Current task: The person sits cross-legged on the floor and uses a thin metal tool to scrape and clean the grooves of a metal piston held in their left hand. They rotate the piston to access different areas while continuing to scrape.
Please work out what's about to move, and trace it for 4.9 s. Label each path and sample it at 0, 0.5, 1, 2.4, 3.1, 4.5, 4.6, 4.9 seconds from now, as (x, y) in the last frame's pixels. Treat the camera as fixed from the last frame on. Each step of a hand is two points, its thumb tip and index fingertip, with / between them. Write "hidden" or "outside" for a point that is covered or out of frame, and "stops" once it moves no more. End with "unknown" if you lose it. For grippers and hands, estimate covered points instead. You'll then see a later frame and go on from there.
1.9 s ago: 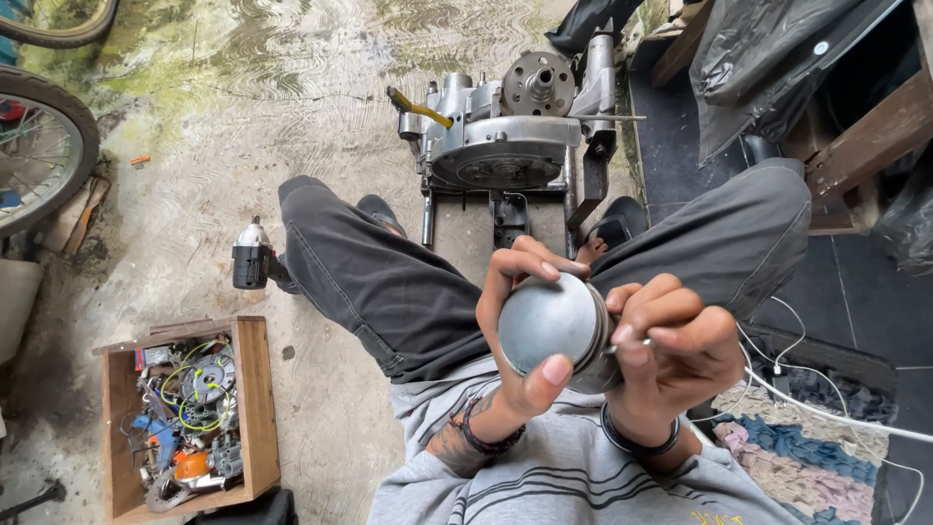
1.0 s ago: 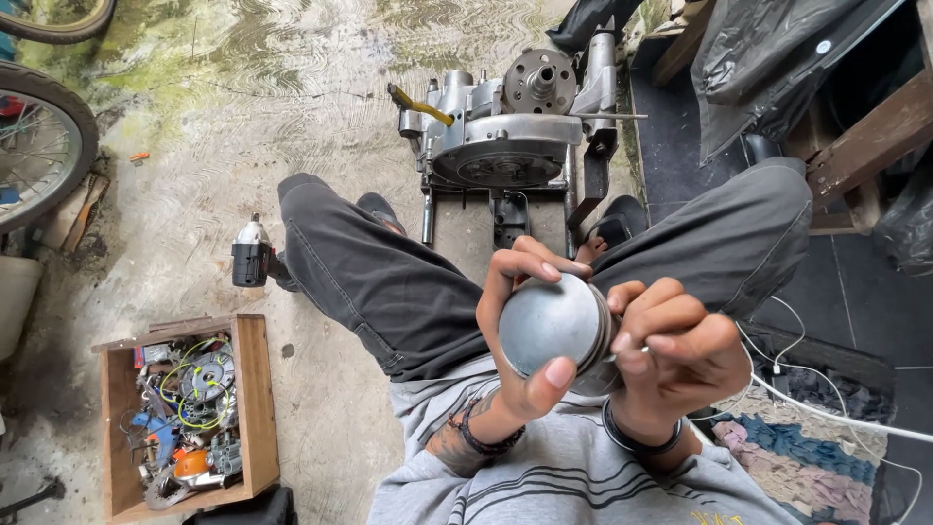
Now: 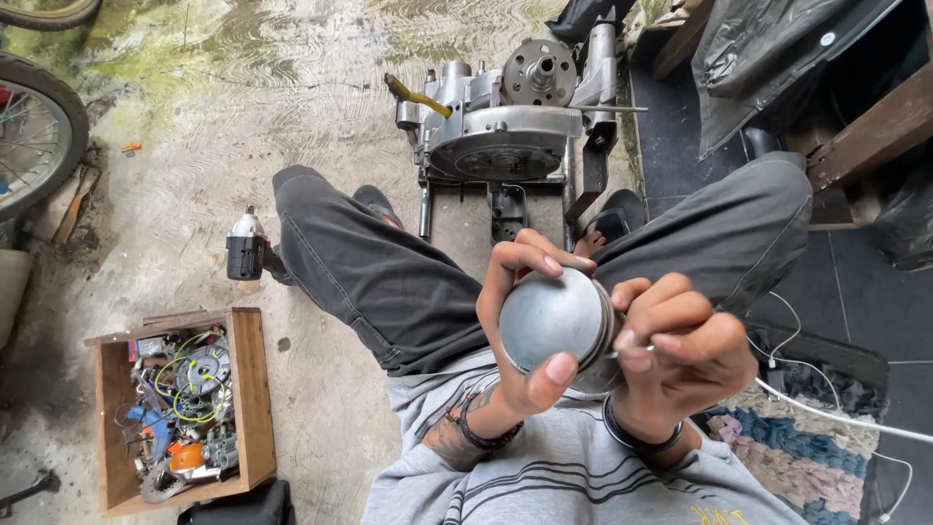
metal piston: (558, 327) (558, 325) (558, 322) (563, 338) (561, 337) (568, 353) stops
thin metal nail-like tool: (630, 351) (627, 353) (633, 333) (636, 348) (612, 355) (640, 351) (640, 357) (641, 343)
left hand: (568, 357)/(556, 273) (568, 352)/(556, 274) (566, 350)/(557, 273) (531, 346)/(570, 265) (537, 355)/(569, 271) (561, 395)/(565, 296) stops

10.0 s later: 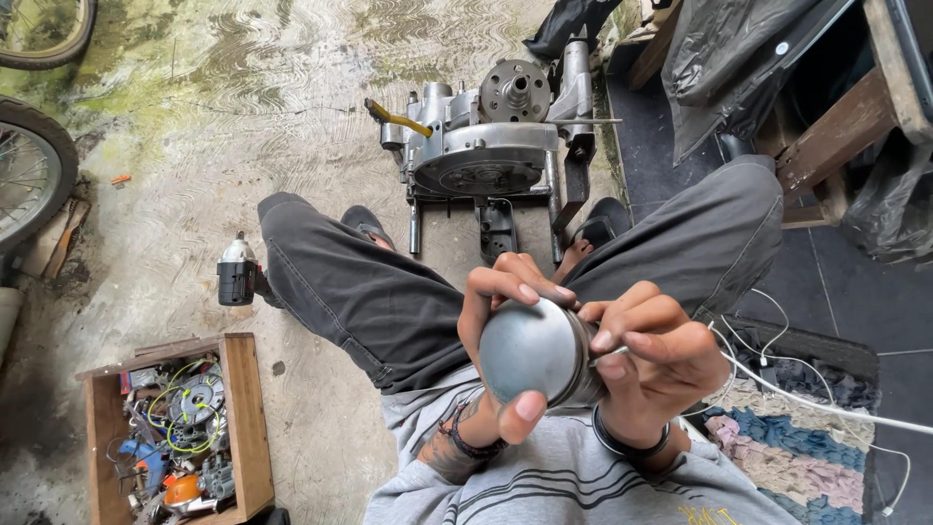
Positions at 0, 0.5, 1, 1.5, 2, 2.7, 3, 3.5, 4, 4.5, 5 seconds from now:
metal piston: (538, 354) (536, 349) (533, 343) (531, 349) (530, 353) (529, 361) (525, 357) (531, 358) (529, 363) (528, 357) (517, 340)
thin metal nail-like tool: (608, 356) (608, 348) (607, 350) (605, 358) (604, 356) (607, 373) (600, 359) (601, 339) (606, 370) (599, 361) (580, 357)
left hand: (535, 393)/(531, 302) (532, 384)/(528, 295) (530, 377)/(530, 288) (534, 386)/(527, 296) (529, 388)/(526, 298) (532, 403)/(526, 306) (525, 394)/(523, 299) (532, 400)/(526, 304) (526, 406)/(521, 305) (528, 399)/(519, 304) (513, 378)/(504, 289)
right hand: (611, 355)/(634, 344) (617, 342)/(631, 340) (613, 345)/(633, 345) (609, 352)/(629, 351) (612, 350)/(629, 349) (605, 366)/(627, 362) (606, 350)/(625, 352) (613, 324)/(630, 337) (609, 360)/(627, 362) (601, 354)/(621, 350) (585, 349)/(604, 348)

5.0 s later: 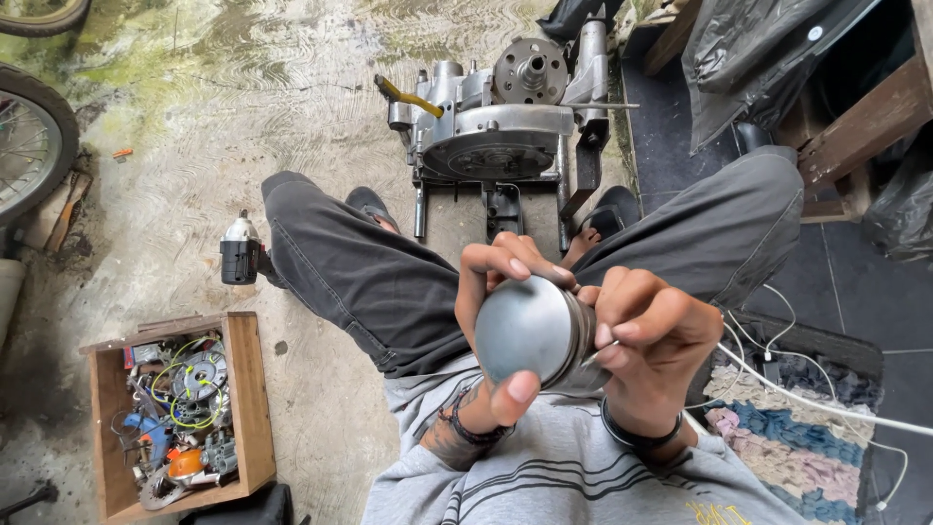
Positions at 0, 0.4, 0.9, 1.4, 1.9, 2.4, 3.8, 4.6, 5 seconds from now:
metal piston: (535, 334) (554, 343) (573, 324) (562, 336) (559, 336) (556, 338) (549, 333) (575, 335) (563, 345)
thin metal nail-like tool: (599, 353) (676, 334) (660, 351) (630, 348) (626, 341) (626, 349) (730, 299) (686, 345) (655, 357)
left hand: (532, 374)/(522, 279) (506, 354)/(554, 262) (505, 308)/(562, 247) (535, 350)/(571, 253) (542, 339)/(569, 258) (533, 339)/(568, 258) (495, 306)/(573, 240) (561, 393)/(544, 235) (576, 424)/(557, 283)
right hand: (605, 344)/(624, 344) (686, 331)/(697, 320) (663, 348)/(687, 341) (636, 344)/(657, 336) (631, 339)/(653, 332) (631, 348)/(655, 348) (737, 301)/(770, 272) (692, 350)/(723, 329) (665, 365)/(700, 341)

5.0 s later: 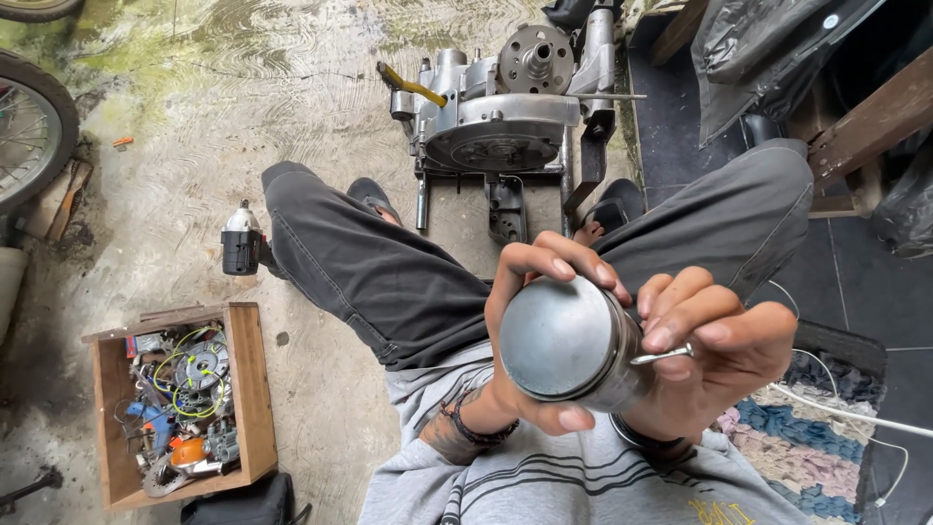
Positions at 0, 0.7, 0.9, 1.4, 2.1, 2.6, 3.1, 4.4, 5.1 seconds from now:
metal piston: (569, 341) (573, 350) (564, 344) (568, 345) (568, 363) (572, 386) (568, 376) (575, 357) (569, 355)
thin metal nail-like tool: (662, 354) (661, 359) (640, 365) (657, 359) (662, 374) (673, 382) (659, 358) (663, 369) (656, 370)
left hand: (582, 423)/(563, 278) (598, 425)/(570, 292) (588, 415)/(558, 289) (596, 417)/(563, 292) (606, 443)/(563, 312) (616, 468)/(568, 332) (577, 461)/(563, 319) (591, 426)/(571, 301) (594, 417)/(556, 304)
right hand: (673, 363)/(709, 338) (665, 363)/(698, 354) (648, 369)/(666, 356) (656, 365)/(697, 357) (665, 376)/(704, 369) (674, 390)/(712, 379) (668, 359)/(685, 346) (660, 370)/(697, 365) (657, 375)/(696, 359)

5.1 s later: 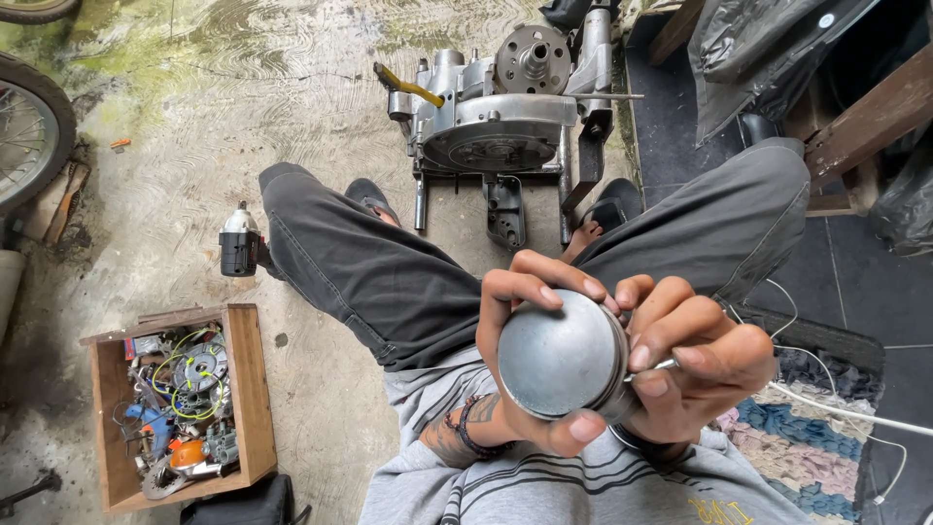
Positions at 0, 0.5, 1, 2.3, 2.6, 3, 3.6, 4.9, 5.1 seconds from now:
metal piston: (564, 356) (563, 353) (562, 337) (555, 334) (550, 338) stops
thin metal nail-like tool: (652, 370) (642, 379) (655, 354) (642, 353) (637, 364) (629, 359) (636, 350) (628, 356) (624, 363)
left hand: (589, 417)/(551, 305) (593, 412)/(554, 307) (596, 404)/(559, 285) (589, 382)/(550, 291) (584, 386)/(541, 297) (582, 379)/(539, 295) (581, 377)/(541, 294) (575, 376)/(539, 292) (572, 377)/(533, 294)
right hand: (652, 375)/(690, 359) (645, 377)/(679, 370) (655, 360)/(699, 349) (643, 354)/(678, 349) (640, 370)/(677, 366) (635, 359)/(661, 352) (639, 349)/(670, 346) (629, 355)/(664, 358) (626, 366)/(656, 364)

